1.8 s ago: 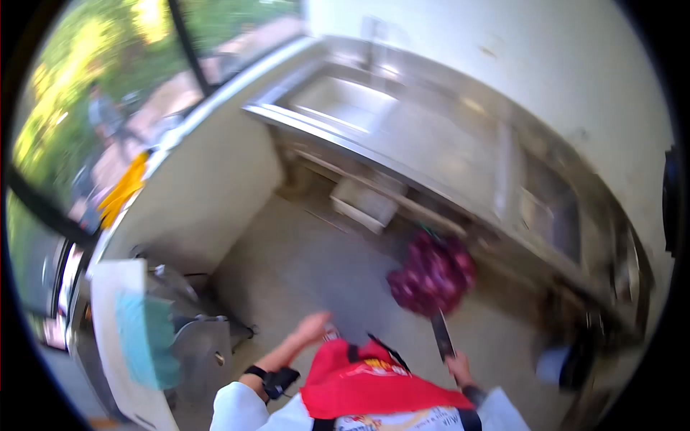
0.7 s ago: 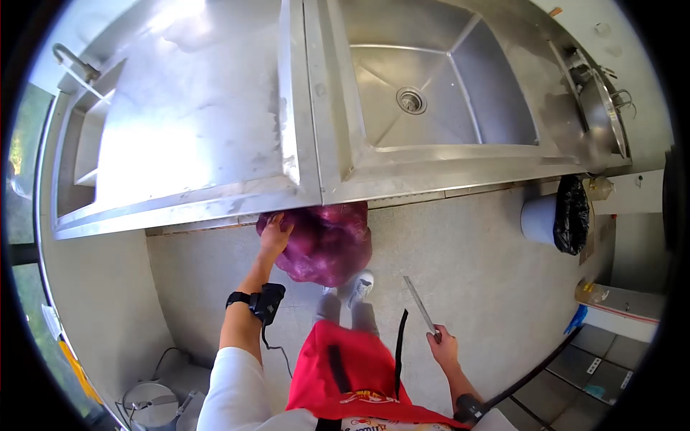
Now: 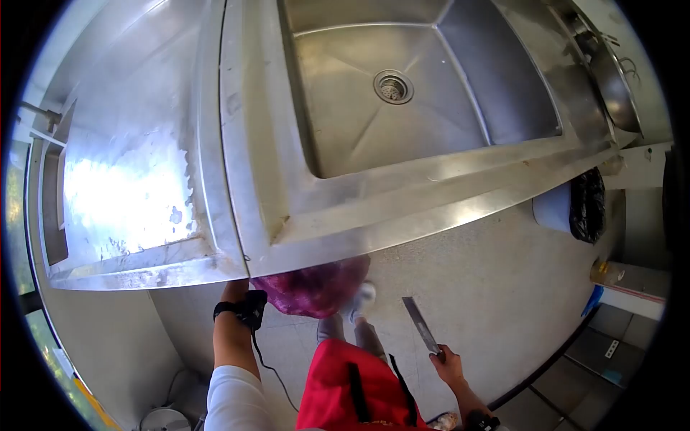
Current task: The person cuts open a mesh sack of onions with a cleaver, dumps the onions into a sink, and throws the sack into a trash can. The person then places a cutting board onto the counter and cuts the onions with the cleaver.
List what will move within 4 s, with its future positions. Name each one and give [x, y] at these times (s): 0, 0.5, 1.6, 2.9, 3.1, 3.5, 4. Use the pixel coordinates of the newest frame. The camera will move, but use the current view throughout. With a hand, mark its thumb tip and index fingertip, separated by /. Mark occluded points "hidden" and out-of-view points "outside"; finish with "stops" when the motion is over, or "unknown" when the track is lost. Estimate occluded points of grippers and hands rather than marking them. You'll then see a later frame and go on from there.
purple mesh sack of red onions: [313, 283] [312, 280] [333, 294] [303, 293] [299, 294] [296, 296] [285, 307]
steel cleaver: [422, 325] [421, 337] [414, 319] [301, 282] [286, 281] [253, 286] [268, 283]
left hand: [260, 268]/[255, 259] [258, 249]/[254, 239] [333, 275]/[323, 265] [277, 293]/[269, 291] [254, 295]/[247, 292] [259, 319]/[251, 314] [266, 347]/[257, 343]
right hand: [431, 356]/[437, 348] [429, 366]/[434, 359] [420, 352]/[422, 350] [327, 309]/[331, 302] [308, 299]/[312, 290] [287, 306]/[287, 296] [302, 305]/[302, 292]

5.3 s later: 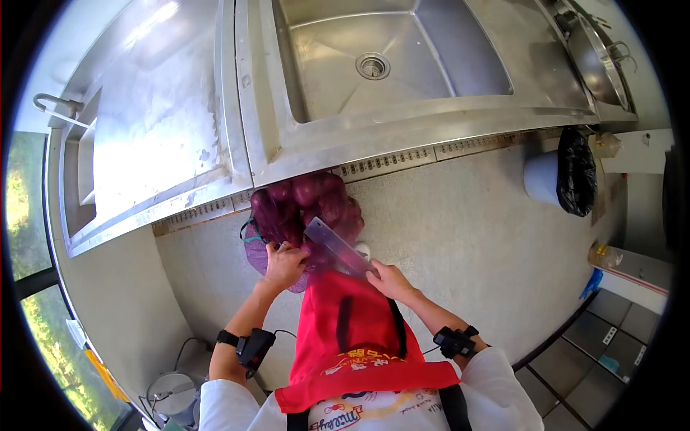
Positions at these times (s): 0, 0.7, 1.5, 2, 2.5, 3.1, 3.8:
purple mesh sack of red onions: [304, 219] [294, 225] [260, 227] [275, 230] [282, 227] [285, 231] [303, 220]
steel cleaver: [340, 248] [290, 220] [294, 233] [296, 241] [338, 244] [351, 250] [390, 245]
left hand: [303, 263]/[306, 257] [239, 248]/[232, 236] [225, 263]/[223, 270] [275, 297]/[272, 293] [281, 303]/[274, 295] [264, 265]/[264, 268] [308, 257]/[312, 253]
right hand: [367, 273]/[370, 267] [318, 245]/[320, 236] [251, 241]/[252, 236] [328, 255]/[331, 249] [368, 269]/[372, 264] [377, 272]/[381, 268] [407, 273]/[411, 273]

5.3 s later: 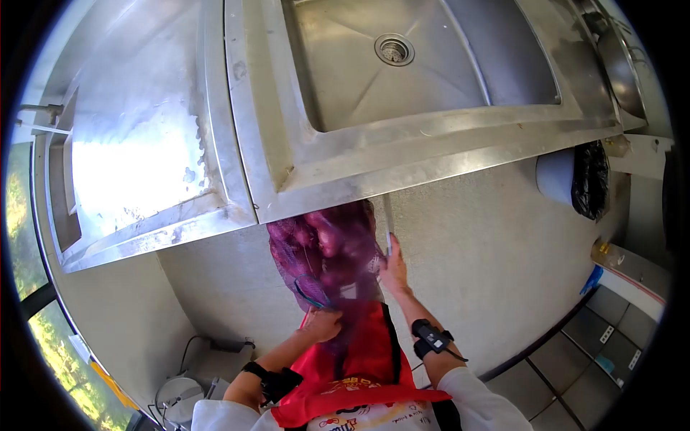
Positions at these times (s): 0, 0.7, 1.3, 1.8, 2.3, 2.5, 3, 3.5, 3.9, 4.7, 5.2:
purple mesh sack of red onions: [326, 248] [354, 239] [359, 231] [360, 227] [334, 234] [329, 232] [324, 235] [318, 237] [319, 240] [310, 243] [310, 245]
steel cleaver: [388, 221] [413, 227] [411, 240] [412, 223] [406, 227] [396, 226] [410, 227] [373, 242] [314, 252] [287, 247] [311, 251]
left hand: [341, 324]/[338, 317] [301, 209]/[304, 198] [320, 195]/[324, 191] [330, 201]/[322, 187] [326, 304]/[305, 286] [310, 289]/[292, 271] [301, 251]/[287, 232] [294, 249]/[291, 246] [278, 241]/[277, 242] [247, 250]/[255, 253] [226, 284]/[224, 277]
right hand: [385, 259]/[395, 234] [408, 267]/[419, 244] [403, 278]/[416, 256] [403, 258]/[418, 237] [394, 261]/[411, 238] [385, 262]/[403, 238] [402, 271]/[417, 252] [380, 290]/[386, 273] [339, 288]/[344, 278] [307, 276]/[312, 268] [335, 289]/[340, 281]

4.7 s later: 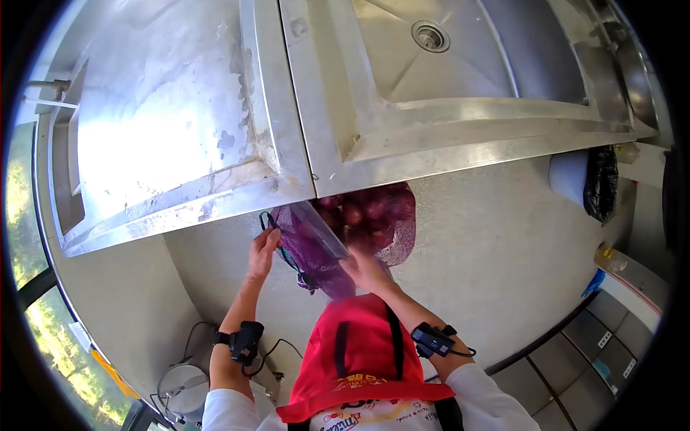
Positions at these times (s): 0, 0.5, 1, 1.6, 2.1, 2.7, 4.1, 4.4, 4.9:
purple mesh sack of red onions: [347, 226] [347, 228] [347, 214] [350, 211] [350, 214] [347, 210] [339, 199] stops
steel cleaver: [320, 231] [348, 235] [426, 260] [444, 282] [437, 285] [394, 282] [501, 301] [558, 294] [619, 256]
left hand: [276, 232]/[283, 236] [247, 270]/[244, 262] [365, 287]/[362, 267] [387, 280]/[378, 252] [375, 285]/[373, 285] [372, 293]/[369, 295] [350, 336]/[345, 317] [549, 277]/[541, 254] [607, 233]/[598, 221]
right hand: [341, 262]/[346, 254] [372, 276]/[377, 267] [432, 302]/[437, 290] [447, 321]/[452, 310] [441, 324]/[445, 312] [413, 317]/[414, 304] [495, 334]/[505, 319] [539, 324]/[545, 313] [605, 280]/[609, 274]

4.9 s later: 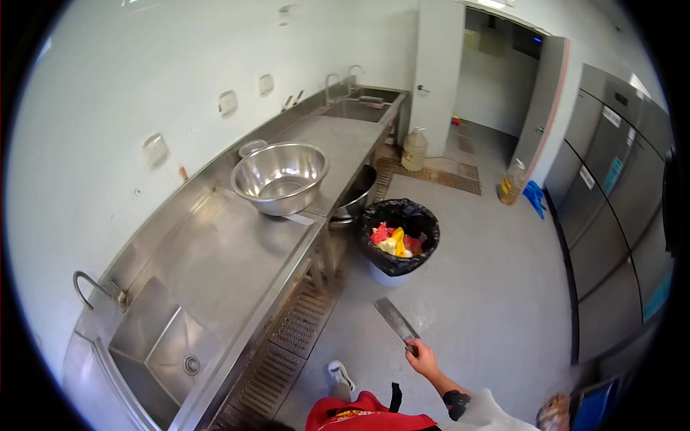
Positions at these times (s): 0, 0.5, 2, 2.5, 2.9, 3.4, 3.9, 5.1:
steel cleaver: [396, 321] [357, 193] hidden hidden hidden hidden hidden hidden
left hand: [320, 369]/[318, 364] [306, 271]/[306, 272] [413, 350]/[418, 352] [493, 356]/[488, 353] [483, 399]/[480, 396] outside unknown
right hand: [408, 352]/[409, 341] [370, 216]/[371, 204] [364, 270]/[366, 261] [345, 387]/[347, 382] outside outside outside outside

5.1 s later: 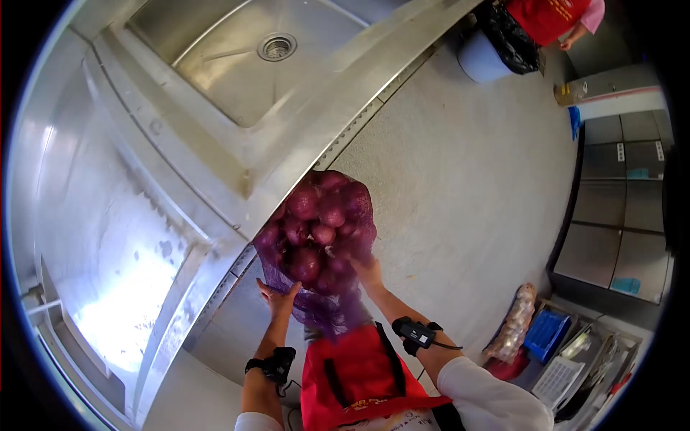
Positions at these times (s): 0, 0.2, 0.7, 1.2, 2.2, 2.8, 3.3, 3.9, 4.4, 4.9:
left hand: [298, 285]/[256, 279] [293, 288]/[274, 280] [287, 300]/[284, 299] [290, 313]/[289, 314] [283, 325]/[270, 316] [276, 282]/[237, 273] [268, 269]/[267, 262] [249, 262]/[250, 257] [268, 282]/[271, 280] [272, 286]/[274, 285]
right hand: [350, 260]/[359, 247] [369, 259]/[370, 255] [378, 262]/[374, 263] [366, 290]/[368, 282] [384, 290]/[398, 275] [354, 282]/[352, 277] [360, 286]/[360, 285] [377, 247]/[374, 241] [380, 267]/[378, 269] [392, 277]/[392, 277]

